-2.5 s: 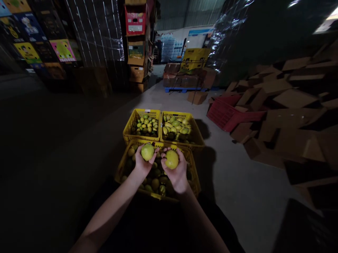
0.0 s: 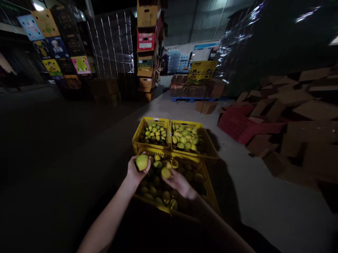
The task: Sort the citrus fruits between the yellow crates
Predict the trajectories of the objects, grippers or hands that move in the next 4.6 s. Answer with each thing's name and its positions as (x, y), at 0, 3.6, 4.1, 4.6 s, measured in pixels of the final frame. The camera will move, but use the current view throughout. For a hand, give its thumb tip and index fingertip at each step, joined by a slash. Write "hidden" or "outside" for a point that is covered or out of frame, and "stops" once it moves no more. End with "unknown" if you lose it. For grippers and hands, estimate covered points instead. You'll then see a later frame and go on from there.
yellow-green lemon: hidden (199, 177) (206, 171) (200, 171)
right hand: (170, 170)/(169, 169) (200, 171)/(203, 170) (212, 165)/(202, 166) (199, 170)/(199, 166)

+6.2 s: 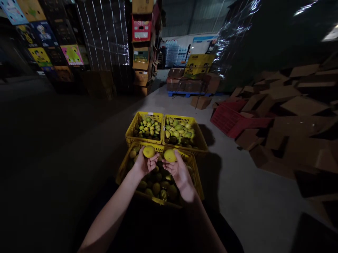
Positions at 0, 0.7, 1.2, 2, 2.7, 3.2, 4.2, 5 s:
yellow-green lemon: (170, 155) (173, 151) (171, 151) (170, 148) (172, 149) (169, 150) (168, 152) (171, 152)
yellow lemon: (149, 152) (152, 146) (151, 143) (149, 145) (151, 146) (152, 147) (148, 145) (153, 146)
left hand: (145, 147)/(157, 150) (158, 152)/(149, 143) (147, 145)/(148, 143) (148, 144)/(152, 142) (152, 147)/(153, 144) (157, 153)/(150, 140) (150, 143)/(149, 141) (160, 153)/(150, 141)
right hand: (174, 149)/(166, 156) (166, 154)/(179, 151) (168, 156)/(176, 148) (175, 154)/(177, 149) (174, 153)/(173, 150) (168, 156)/(172, 147) (171, 152)/(169, 151) (167, 158)/(176, 150)

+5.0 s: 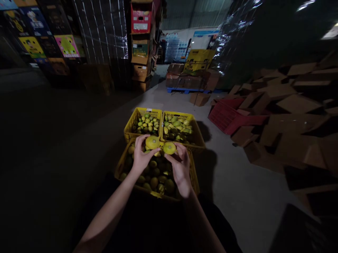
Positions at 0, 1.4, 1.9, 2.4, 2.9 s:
yellow-green lemon: (170, 148) hidden (152, 142) (154, 143) (156, 143)
yellow lemon: (153, 143) (156, 153) (171, 148) (171, 147) hidden
right hand: (166, 154)/(175, 146) (152, 158)/(158, 146) (165, 151)/(174, 143) (166, 151)/(176, 145) unknown

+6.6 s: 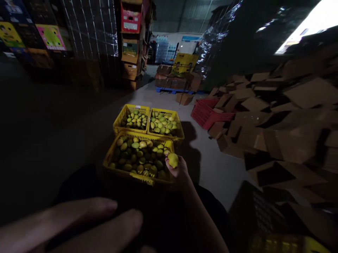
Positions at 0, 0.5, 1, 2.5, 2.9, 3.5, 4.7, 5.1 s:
large blemished yellow-green lemon: hidden hidden hidden (174, 144) (176, 141) (160, 143) (155, 139) (155, 139)

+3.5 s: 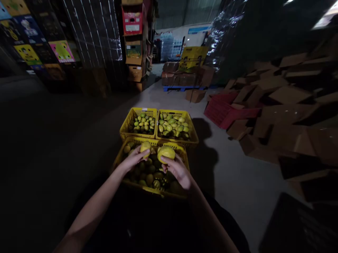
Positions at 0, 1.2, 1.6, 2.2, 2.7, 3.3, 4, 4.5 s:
large blemished yellow-green lemon: (166, 155) (161, 150) (161, 150) (161, 150) (161, 150) (165, 150) (165, 150) (161, 148)
left hand: (150, 148)/(152, 148) (150, 148)/(148, 140) (152, 150)/(148, 141) (151, 149)/(145, 142) (150, 149)/(145, 142) (137, 135)/(148, 146) (142, 137)/(150, 147) (151, 149)/(147, 141)
right hand: (161, 157)/(163, 152) (152, 153)/(161, 148) (153, 153)/(161, 148) (153, 154)/(160, 148) (152, 154)/(160, 148) (171, 142)/(161, 148) (170, 142)/(162, 147) (154, 151)/(163, 142)

